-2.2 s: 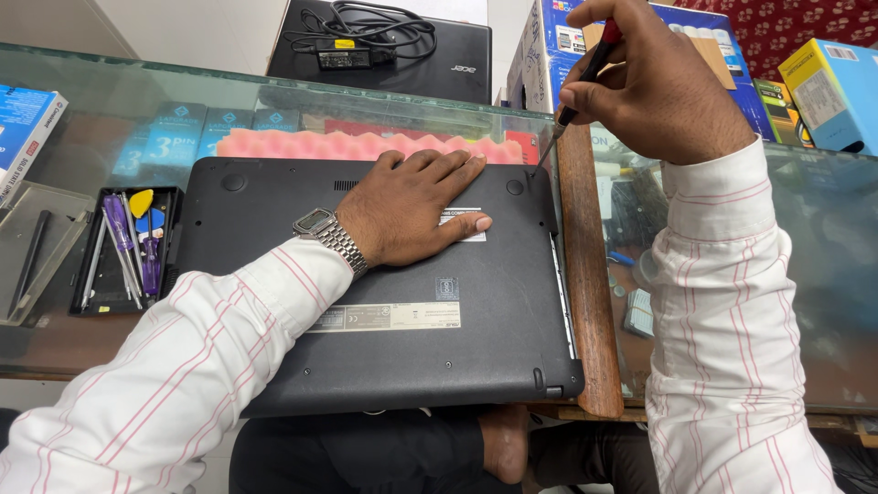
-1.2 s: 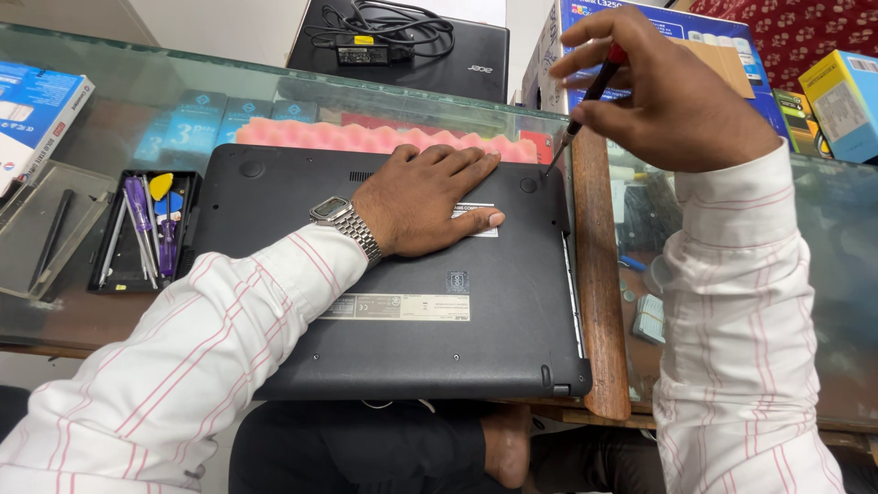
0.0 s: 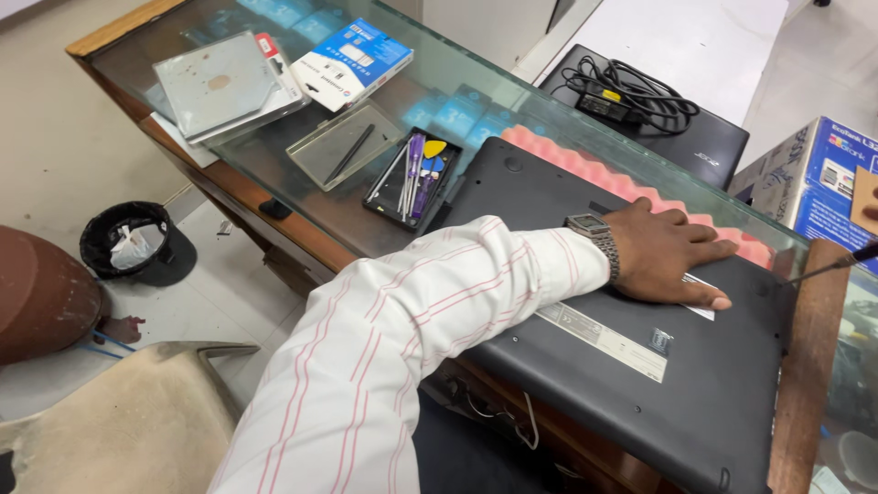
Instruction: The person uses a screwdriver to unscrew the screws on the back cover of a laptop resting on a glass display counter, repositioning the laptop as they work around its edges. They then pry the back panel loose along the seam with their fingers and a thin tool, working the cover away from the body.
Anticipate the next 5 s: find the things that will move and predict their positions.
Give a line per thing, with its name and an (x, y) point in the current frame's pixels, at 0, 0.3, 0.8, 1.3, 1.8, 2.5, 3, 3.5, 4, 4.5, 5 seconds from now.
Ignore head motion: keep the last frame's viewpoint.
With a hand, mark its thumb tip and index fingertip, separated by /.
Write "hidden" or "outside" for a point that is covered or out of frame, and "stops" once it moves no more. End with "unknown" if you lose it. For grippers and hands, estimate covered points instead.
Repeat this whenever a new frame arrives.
black precision screwdriver with red cap: (874, 250) (867, 252) outside outside outside outside (875, 247) outside outside outside outside
left hand: (733, 312)/(742, 246) (730, 309)/(741, 244) (720, 302)/(724, 240) (715, 300)/(720, 240) (716, 301)/(720, 242) (741, 312)/(741, 241) (633, 243)/(624, 202) (402, 135)/(415, 129) (411, 141)/(406, 133) (411, 140)/(390, 130) (471, 119)/(461, 110)

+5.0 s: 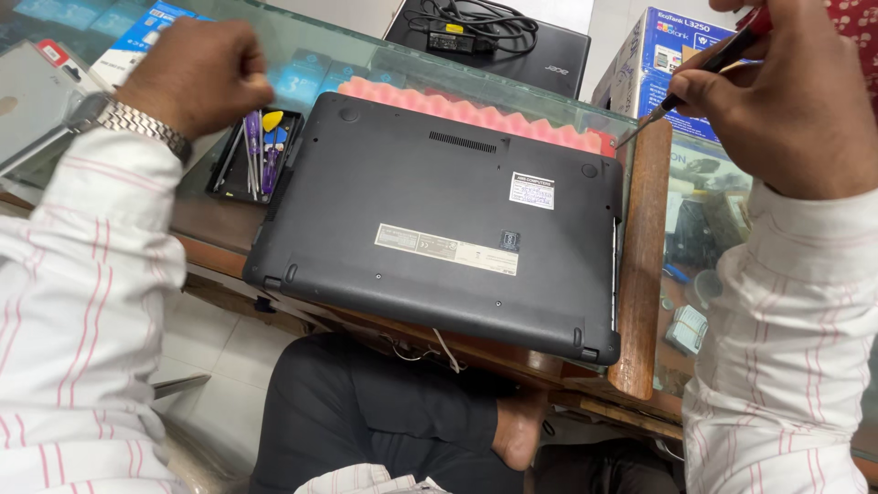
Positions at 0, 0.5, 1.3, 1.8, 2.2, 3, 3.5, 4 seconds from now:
black precision screwdriver with red cap: (690, 86) (712, 106) (721, 110) (727, 99) (682, 128) (650, 138) (662, 141) (651, 144)
left hand: (275, 77)/(262, 71) (511, 164)/(511, 102) (537, 170)/(532, 95) (609, 158)/(590, 143) (611, 145)/(578, 134) (594, 144)/(562, 143) stops
right hand: (681, 69)/(722, 11) (730, 103)/(731, 97) (716, 110)/(838, 29) (707, 103)/(792, 34) (674, 125)/(692, 92) (647, 134)/(657, 100) (644, 138)/(677, 84) (637, 149)/(654, 100)

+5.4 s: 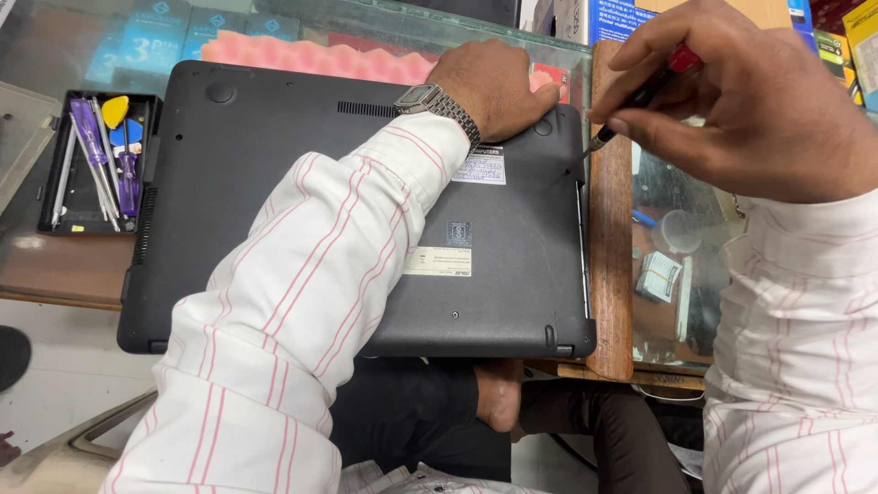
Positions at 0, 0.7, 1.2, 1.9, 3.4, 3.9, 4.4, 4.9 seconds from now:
black precision screwdriver with red cap: (628, 111) (626, 102) (629, 113) (616, 121) hidden hidden hidden (96, 19)
left hand: (548, 89)/(512, 85) (549, 89)/(507, 86) (570, 85)/(528, 80) (566, 88)/(523, 86) (40, 161)/(43, 154) (32, 242)/(32, 242) (75, 262)/(38, 248) (138, 274)/(110, 268)
right hand: (614, 116)/(627, 60) (605, 102)/(633, 28) (611, 93)/(625, 25) (531, 100)/(532, 77) unknown

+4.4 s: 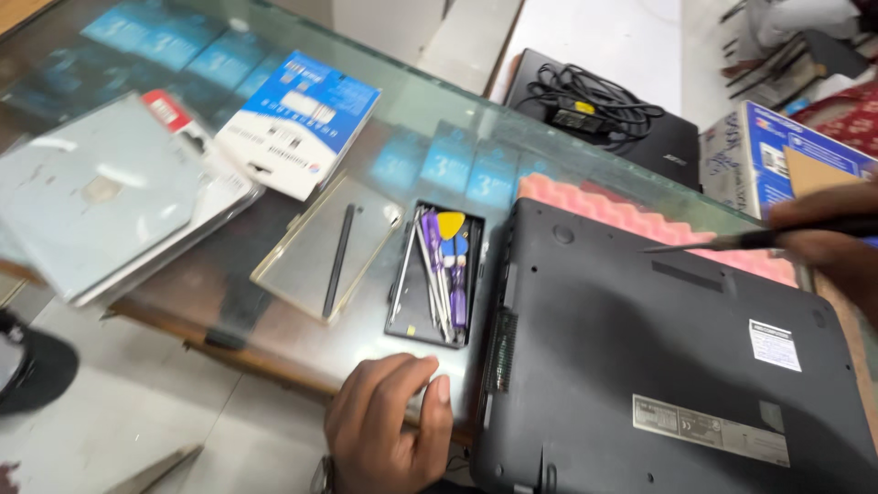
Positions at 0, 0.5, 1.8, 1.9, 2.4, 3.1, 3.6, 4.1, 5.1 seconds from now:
black precision screwdriver with red cap: hidden (617, 199) (418, 170) (415, 168) (531, 306) (542, 326) (537, 292) (533, 277) (674, 246)
left hand: (440, 376)/(426, 359) (442, 385)/(432, 377) (439, 373)/(429, 363) (439, 368)/(426, 356) (435, 347)/(404, 309) (432, 343)/(414, 333) (430, 345)/(414, 333) (432, 348)/(415, 331) (461, 339)/(412, 303)

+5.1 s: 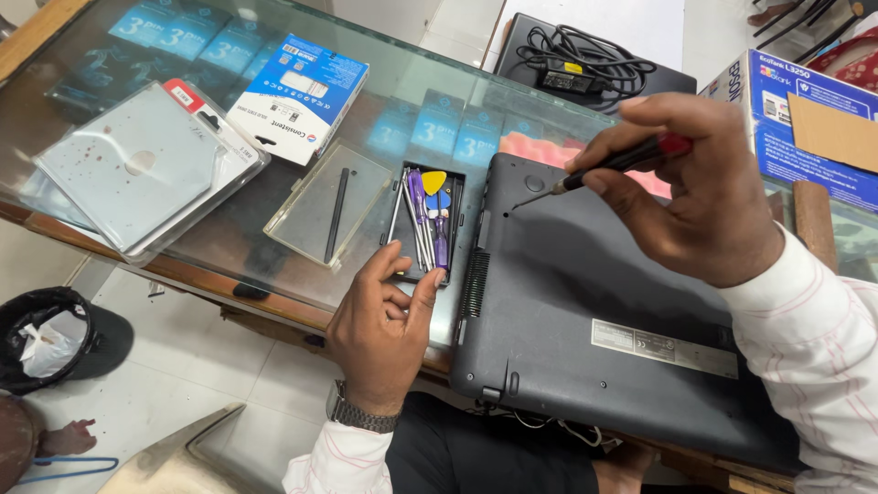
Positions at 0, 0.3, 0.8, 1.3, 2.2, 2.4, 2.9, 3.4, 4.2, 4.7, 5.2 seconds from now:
black precision screwdriver with red cap: (593, 174) (575, 182) (547, 162) (546, 168) (558, 153) (546, 147) (571, 144) (545, 161) (554, 167) (543, 165) (549, 175)
right hand: (597, 180)/(632, 114) (578, 187)/(602, 123) (536, 178)/(547, 93) (537, 180)/(536, 96) (533, 163)/(533, 79) (526, 159)/(538, 86) (540, 163)/(533, 63) (535, 174)/(524, 93) (521, 171)/(532, 78) (522, 163)/(546, 91) (541, 167)/(552, 99)

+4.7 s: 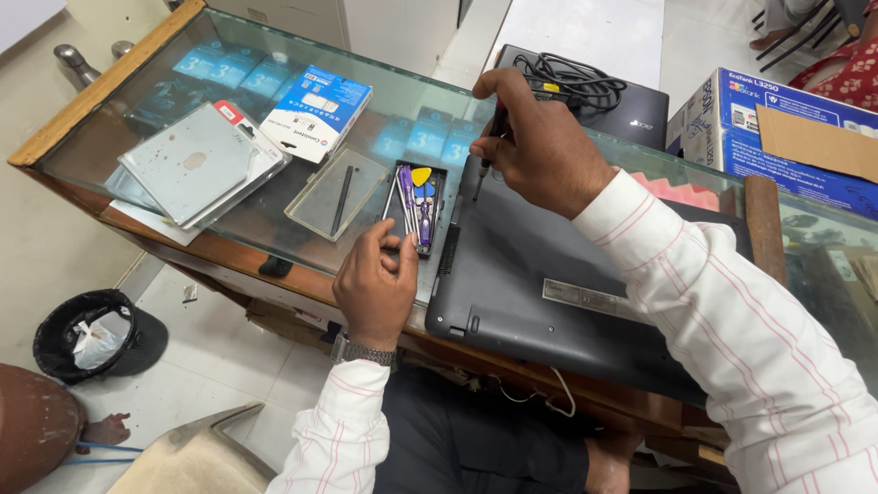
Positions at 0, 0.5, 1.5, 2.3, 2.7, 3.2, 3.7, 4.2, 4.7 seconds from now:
black precision screwdriver with red cap: (490, 148) (494, 154) (751, 292) outside outside outside outside outside (796, 327)
left hand: (413, 238)/(391, 223) (411, 237)/(391, 221) (452, 346)/(445, 324) (458, 348)/(455, 334) (456, 344)/(449, 337) (456, 346)/(447, 339) (458, 346)/(450, 338) (457, 344)/(448, 330) (476, 352)/(456, 333)
right hand: (474, 147)/(486, 92) (489, 150)/(489, 97) (738, 308)/(752, 280) outside outside outside outside outside (801, 363)/(803, 352)

